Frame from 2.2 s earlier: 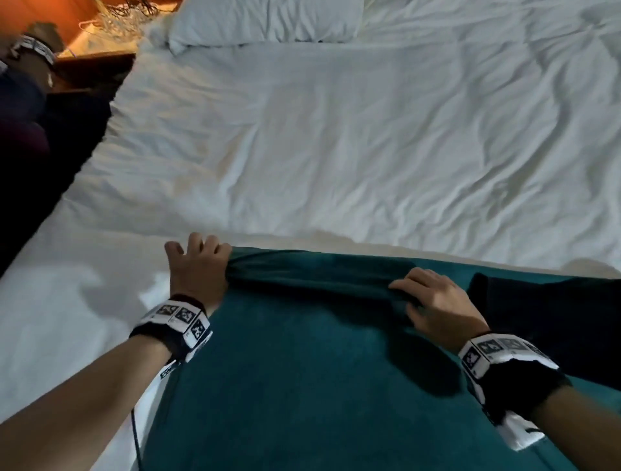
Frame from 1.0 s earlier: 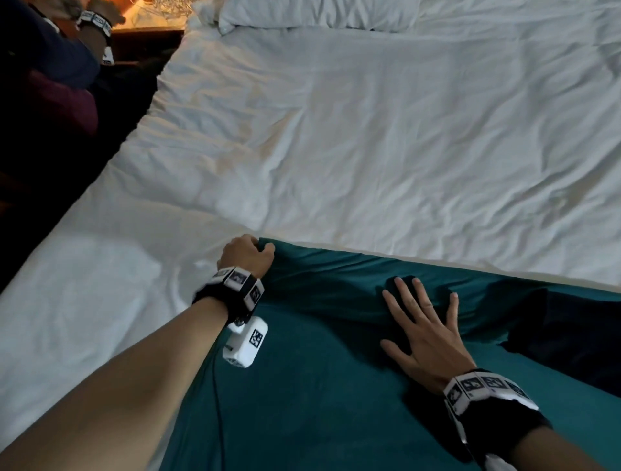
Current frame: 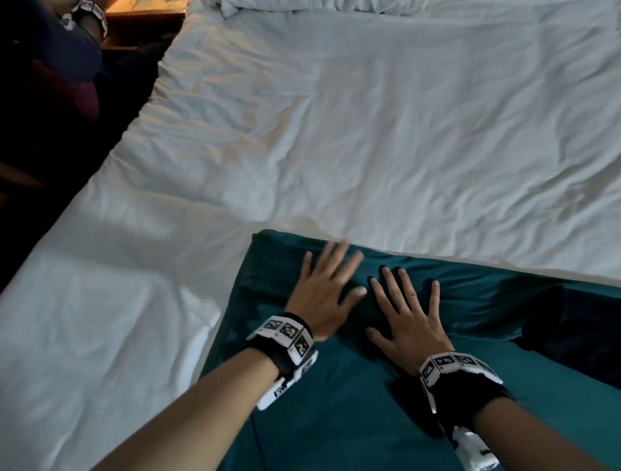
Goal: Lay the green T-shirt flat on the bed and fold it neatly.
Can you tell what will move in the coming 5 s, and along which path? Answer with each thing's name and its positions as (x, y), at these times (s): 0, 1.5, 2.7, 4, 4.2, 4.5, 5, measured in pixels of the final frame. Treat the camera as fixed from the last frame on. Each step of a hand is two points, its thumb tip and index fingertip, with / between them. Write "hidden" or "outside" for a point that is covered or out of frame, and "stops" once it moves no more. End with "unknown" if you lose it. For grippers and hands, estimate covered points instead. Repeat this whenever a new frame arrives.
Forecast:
green T-shirt with black sleeves: (408, 369) (453, 433) (493, 392) (469, 378) (469, 379) (442, 364) (456, 374)
left hand: (360, 287)/(357, 253) outside (265, 438)/(270, 429) (250, 339)/(231, 323) (432, 430)/(426, 402) (518, 450)/(512, 424) (525, 411)/(504, 388)
right hand: (366, 332)/(374, 282) outside (439, 419)/(425, 403) (425, 396)/(425, 362) (499, 456)/(482, 408) outside outside

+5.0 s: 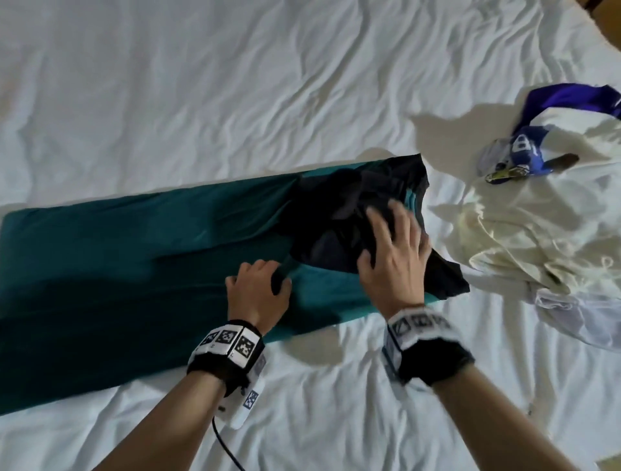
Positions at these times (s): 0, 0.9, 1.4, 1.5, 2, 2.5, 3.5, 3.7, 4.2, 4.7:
green T-shirt with black sleeves: (223, 272) (242, 262) (233, 268) (234, 268) (241, 267) (237, 269) (243, 266) (234, 267) stops
left hand: (288, 278)/(280, 269) (296, 251)/(290, 256) (341, 234)/(327, 209) (334, 221)/(328, 204) (318, 201)/(323, 197) (314, 202)/(326, 186) (332, 288)/(324, 257) (333, 284)/(323, 248) (223, 252)/(238, 210) (187, 272)/(197, 219)
right hand: (368, 256)/(372, 213) (458, 287)/(460, 283) (385, 204)/(390, 185) (382, 207)/(383, 185) (406, 185)/(409, 179) (408, 194)/(406, 172) (333, 289)/(328, 257) (390, 276)/(417, 255) (338, 228)/(320, 196) (340, 258)/(316, 207)

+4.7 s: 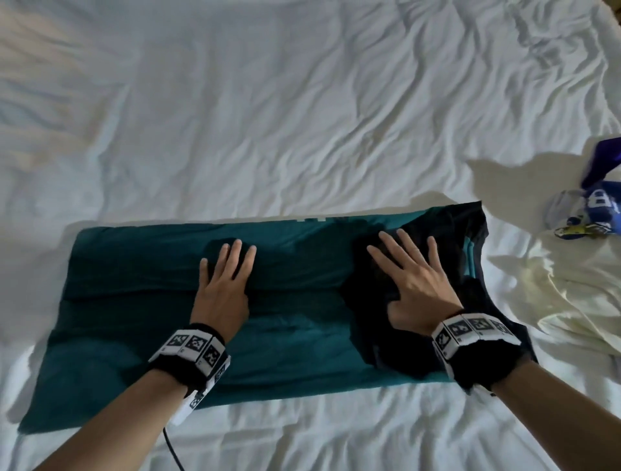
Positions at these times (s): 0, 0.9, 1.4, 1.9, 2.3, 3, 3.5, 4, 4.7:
green T-shirt with black sleeves: (281, 306) (287, 306) (285, 305) (269, 311) (275, 308) (336, 305) (393, 300) (409, 301) (387, 302)
left hand: (233, 301)/(249, 249) (153, 302)/(134, 250) (106, 267)/(91, 245) (75, 325)/(68, 297) (122, 250)/(121, 233) (226, 238)/(222, 232) (436, 220)/(427, 216) (433, 214)/(418, 209) (319, 230)/(304, 234)
right hand: (394, 305)/(371, 249) (247, 311)/(240, 263) (240, 313)/(252, 268) (62, 467)/(100, 388) (93, 395)/(85, 372) (250, 367)/(244, 359) (465, 354)/(478, 339) (523, 370)/(550, 379) (340, 376)/(336, 383)

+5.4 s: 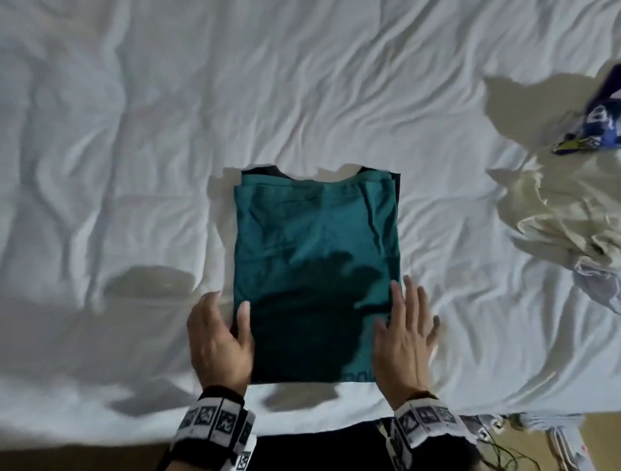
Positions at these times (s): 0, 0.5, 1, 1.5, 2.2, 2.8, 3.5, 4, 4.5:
green T-shirt with black sleeves: (317, 277) (317, 276) (320, 277) (309, 48) (288, 194) (288, 201) (288, 205) (289, 210) (287, 204)
left hand: (244, 305)/(222, 296) (268, 256)/(250, 226) (255, 204)/(247, 207) (192, 7)/outside (208, 278)/(224, 269) (244, 229)/(232, 205) (228, 150)/(207, 131) (235, 143)/(219, 120) (217, 255)/(219, 259)
right hand: (380, 320)/(395, 283) (371, 246)/(401, 220) (379, 208)/(395, 207) (442, 13)/outside (374, 261)/(360, 254) (328, 240)/(333, 210) (349, 154)/(372, 131) (340, 150)/(366, 131) (348, 259)/(355, 259)

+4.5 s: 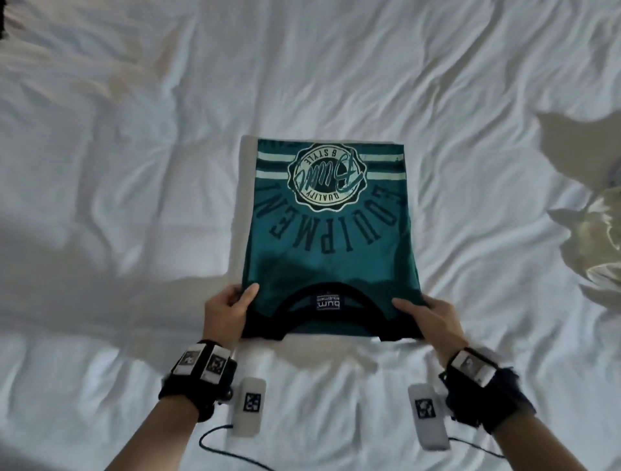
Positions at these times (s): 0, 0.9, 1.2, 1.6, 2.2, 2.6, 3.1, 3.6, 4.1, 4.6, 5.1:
green T-shirt with black sleeves: (330, 238) (277, 282) (287, 291) (317, 277) (358, 233) (346, 272) (354, 308) (356, 308) (357, 306) (354, 309) (119, 295)
left hand: (257, 288)/(258, 292) (171, 307)/(147, 308) (333, 235)/(358, 218) (362, 210)/(352, 206) (284, 191)/(278, 180) (256, 289)/(251, 294) (278, 298)/(273, 306) (276, 251)/(271, 245) (332, 285)/(321, 249) (291, 303)/(297, 287) (30, 252)/(36, 224)
right hand: (393, 299)/(399, 299) (300, 365)/(312, 360) (292, 373)/(307, 367) (349, 344)/(355, 338) (360, 280)/(356, 305) (391, 306)/(388, 313) (430, 302)/(443, 301) (446, 275)/(446, 288) (369, 300)/(393, 264) (412, 313)/(419, 283) (219, 246)/(213, 213)

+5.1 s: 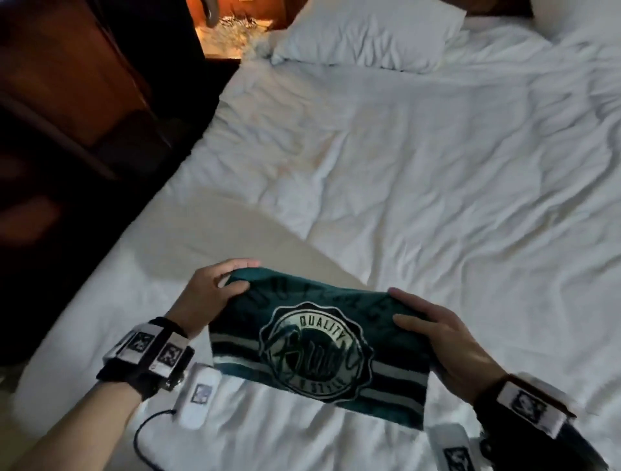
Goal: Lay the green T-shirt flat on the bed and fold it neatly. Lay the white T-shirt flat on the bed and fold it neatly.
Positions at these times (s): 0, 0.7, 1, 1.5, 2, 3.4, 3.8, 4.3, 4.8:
green T-shirt with black sleeves: (320, 340) (228, 253) (224, 254) (216, 269) (247, 284) stops
left hand: (246, 287)/(259, 269) (171, 264)/(167, 282) (174, 279)/(172, 289) (154, 299)/(152, 307) (172, 282)/(151, 274) outside unknown
right hand: (394, 320)/(385, 291) (275, 296)/(294, 290) (265, 296)/(265, 306) (251, 329)/(250, 331) (274, 330)/(275, 335) outside outside unknown

